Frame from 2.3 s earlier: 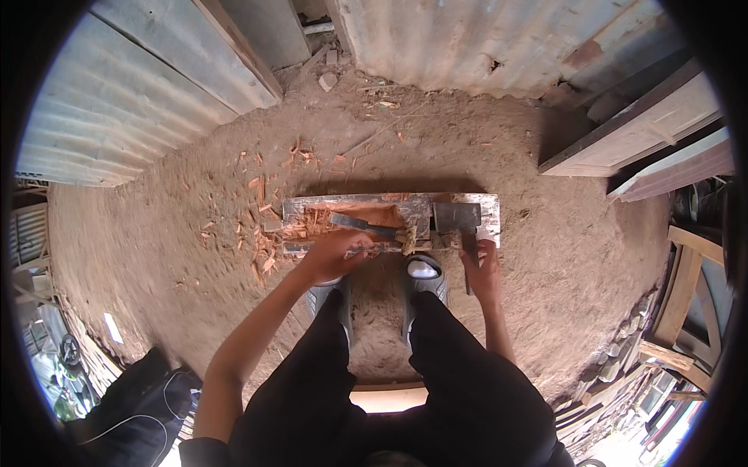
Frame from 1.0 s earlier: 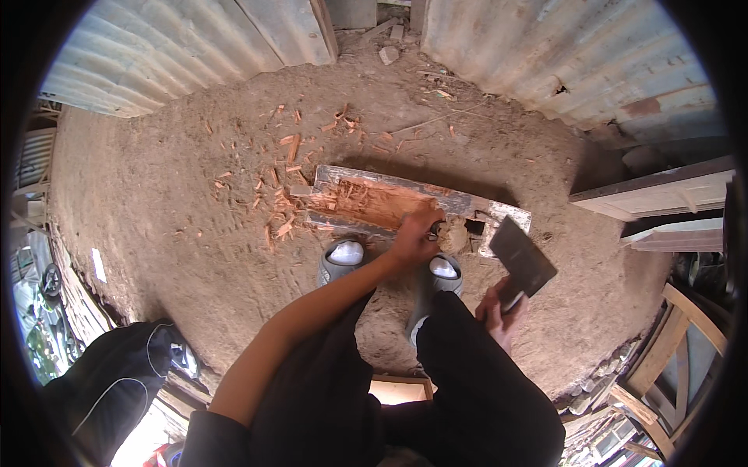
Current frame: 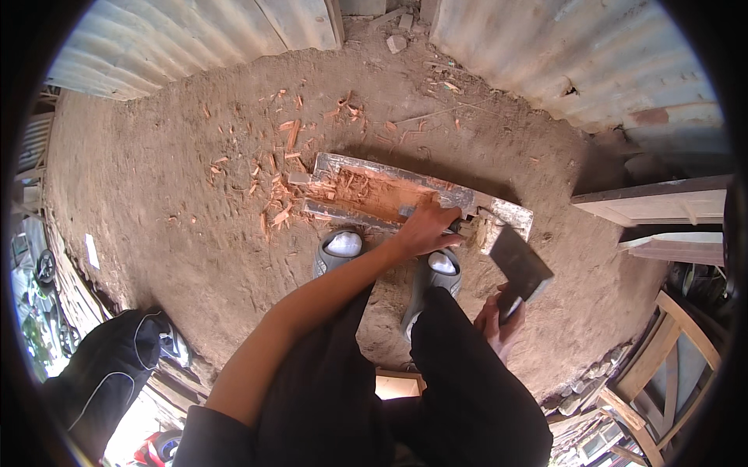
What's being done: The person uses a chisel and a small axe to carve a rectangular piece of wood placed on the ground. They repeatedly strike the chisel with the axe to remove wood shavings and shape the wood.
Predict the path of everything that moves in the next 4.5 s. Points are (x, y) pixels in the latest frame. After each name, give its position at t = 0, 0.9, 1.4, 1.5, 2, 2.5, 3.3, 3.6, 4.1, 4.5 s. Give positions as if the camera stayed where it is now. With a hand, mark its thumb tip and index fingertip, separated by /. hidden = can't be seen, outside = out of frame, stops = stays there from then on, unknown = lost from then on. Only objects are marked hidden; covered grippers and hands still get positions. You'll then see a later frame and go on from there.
small axe: (515, 283) (516, 278) (516, 288) (500, 281) (507, 274) (498, 266) (548, 292) (549, 294) (512, 272) (521, 271)
right hand: (488, 300)/(496, 288) (497, 297)/(503, 286) (494, 302)/(502, 292) (481, 299)/(492, 289) (486, 290)/(492, 280) (483, 288)/(490, 279) (530, 303)/(537, 292) (530, 305)/(538, 294) (495, 293)/(503, 282) (498, 292)/(505, 282)

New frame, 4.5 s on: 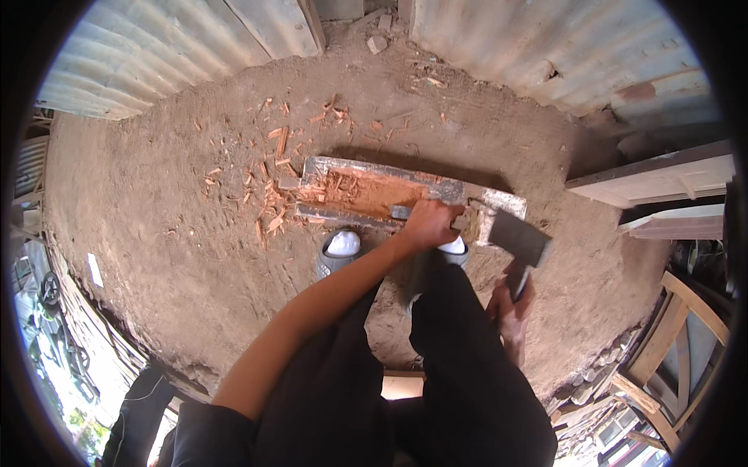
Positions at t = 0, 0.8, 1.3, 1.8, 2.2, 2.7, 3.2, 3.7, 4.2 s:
metal chisel with worn wooden handle: (434, 217) (424, 217) (419, 216) (421, 213) (414, 213) (404, 210) (425, 218) (424, 215) (419, 216)
small axe: (518, 259) (498, 254) (542, 266) (493, 251) (485, 245) (493, 237) (529, 250) (525, 254) (506, 246)
left hand: (451, 230)/(457, 210) (448, 232)/(448, 218) (446, 228)/(444, 215) (442, 224)/(442, 210) (438, 226)/(438, 213) (428, 219)/(430, 204) (440, 229)/(449, 205) (440, 228)/(448, 208) (442, 228)/(442, 214)
right hand: (496, 282)/(502, 271) (488, 279)/(495, 267) (519, 272)/(514, 258) (476, 264)/(486, 249) (473, 264)/(482, 248) (476, 255)/(485, 240) (504, 262)/(512, 245) (484, 267)/(492, 253) (480, 267)/(490, 250)

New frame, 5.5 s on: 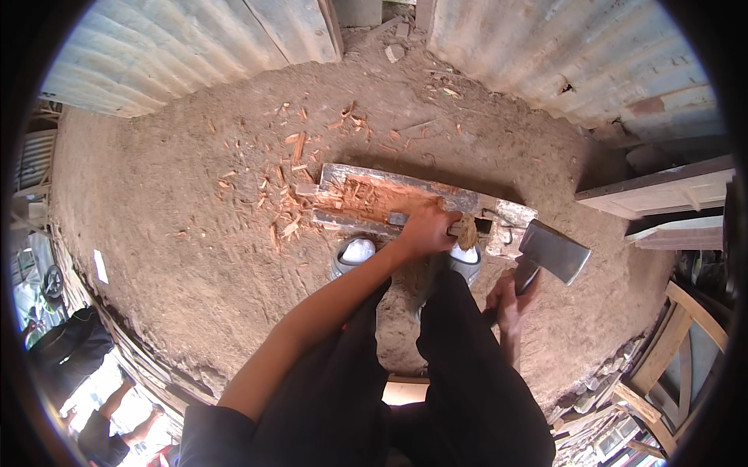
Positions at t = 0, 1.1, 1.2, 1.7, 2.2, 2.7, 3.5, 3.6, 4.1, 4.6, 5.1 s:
metal chisel with worn wooden handle: (432, 225) (427, 219) (428, 217) (426, 219) (425, 220) (421, 218) (413, 213) (410, 215) (405, 214) (406, 215) (403, 225)
small axe: (536, 265) (519, 263) (514, 261) (503, 248) (521, 251) (488, 248) (505, 243) (480, 239) (497, 239) (508, 241) (510, 243)
left hand: (454, 237)/(458, 220) (446, 232)/(450, 214) (446, 229)/(449, 212) (442, 232)/(450, 212) (447, 229)/(450, 214) (446, 227)/(445, 215) (434, 224)/(441, 204) (431, 225)/(442, 204) (427, 226)/(438, 199) (431, 225)/(440, 201) (424, 245)/(432, 227)
right hand: (503, 273)/(514, 258) (491, 275)/(500, 259) (481, 273)/(491, 255) (488, 268)/(496, 249) (490, 268)/(499, 252) (476, 270)/(485, 254) (481, 257)/(490, 239) (473, 259)/(481, 241) (474, 259)/(483, 240) (472, 257)/(478, 241) (486, 261)/(492, 247)

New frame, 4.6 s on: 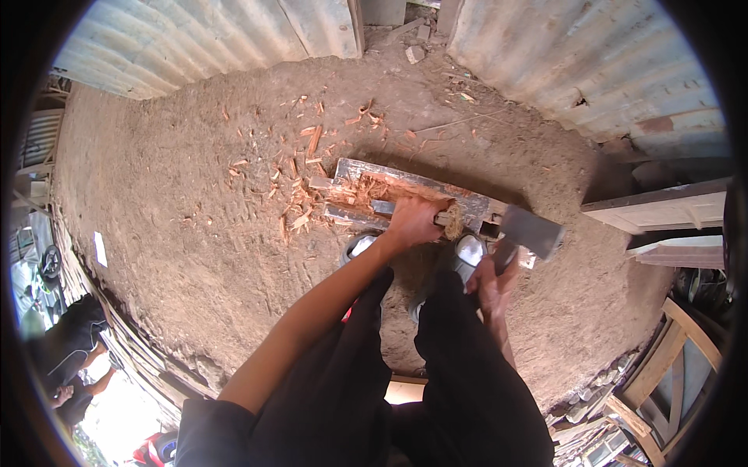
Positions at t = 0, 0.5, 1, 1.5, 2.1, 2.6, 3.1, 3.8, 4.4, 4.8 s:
metal chisel with worn wooden handle: (417, 215) (414, 225) (415, 219) (411, 215) (398, 217) (406, 220) (391, 214) (370, 205) (430, 226) (434, 220)
small axe: (517, 246) (519, 249) (521, 254) (477, 252) (475, 242) (513, 250) (461, 242) (442, 240) (511, 259) (507, 262)
left hand: (442, 226)/(451, 203) (433, 246)/(442, 229) (435, 235)/(448, 208) (425, 230)/(431, 213) (416, 231)/(421, 218) (420, 234)/(431, 217) (410, 228)/(417, 212) (393, 218)/(401, 199) (448, 250)/(454, 234) (451, 235)/(454, 223)
right hand: (481, 260)/(488, 245) (495, 265)/(501, 251) (492, 270)/(499, 256) (464, 274)/(474, 255) (465, 267)/(471, 249) (488, 270)/(495, 253) (455, 265)/(464, 247) (437, 267)/(445, 247) (487, 278)/(494, 260) (483, 280)/(491, 265)

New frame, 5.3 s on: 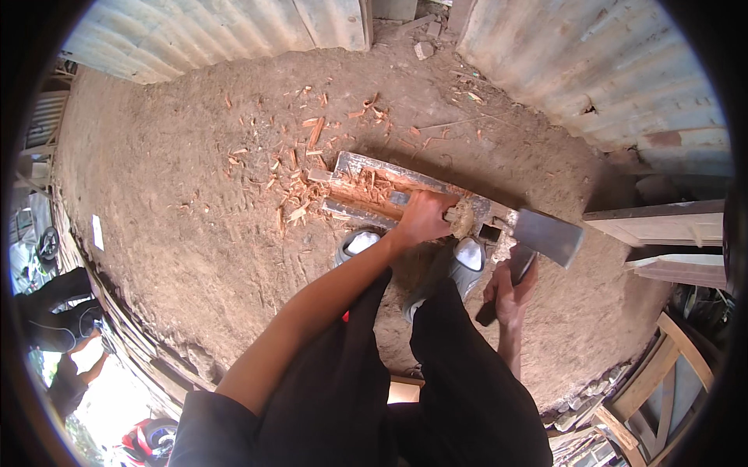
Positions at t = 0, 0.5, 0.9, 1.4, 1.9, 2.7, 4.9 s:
metal chisel with worn wooden handle: (431, 209) (430, 212) (426, 213) (425, 209) (434, 218) (447, 219) (436, 224)
small axe: (531, 252) (493, 252) (499, 251) (528, 263) (534, 260) (543, 271) (516, 260)
left hand: (448, 220)/(452, 207) (449, 223)/(453, 211) (445, 224)/(450, 212) (446, 223)/(453, 209) (451, 236)/(461, 218) (464, 232)/(465, 214) (458, 237)/(462, 221)
right hand: (497, 266)/(505, 250) (479, 271)/(488, 253) (483, 273)/(494, 254) (488, 272)/(498, 257) (505, 275)/(514, 259) (504, 281)/(513, 267) (500, 283)/(506, 267)

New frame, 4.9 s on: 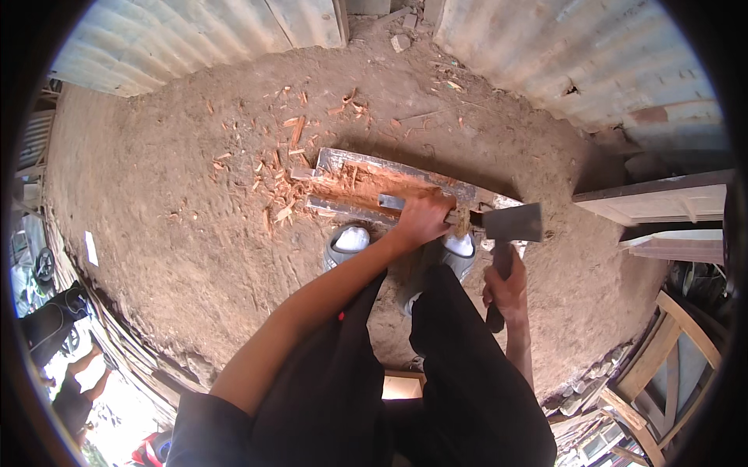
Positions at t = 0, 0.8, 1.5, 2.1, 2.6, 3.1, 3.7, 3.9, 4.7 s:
metal chisel with worn wooden handle: (423, 211) (419, 204) (431, 216) (429, 205) (423, 200) (408, 206) (421, 210) (418, 211) (423, 203)
small axe: (506, 243) (512, 236) (516, 249) (516, 237) (489, 241) (485, 232) (522, 244) (533, 243) (530, 246)
left hand: (446, 223)/(449, 207) (439, 219)/(441, 205) (451, 233)/(457, 217) (450, 218)/(451, 204) (453, 209)/(447, 199) (438, 213)/(435, 202) (441, 222)/(441, 212) (440, 224)/(442, 213) (443, 212)/(444, 200)
right hand: (490, 266)/(496, 251) (477, 255)/(485, 241) (494, 271)/(501, 253) (492, 260)/(499, 247) (476, 262)/(484, 249) (474, 259)/(478, 240) (499, 265)/(505, 248) (506, 260)/(514, 243) (501, 264)/(509, 245)

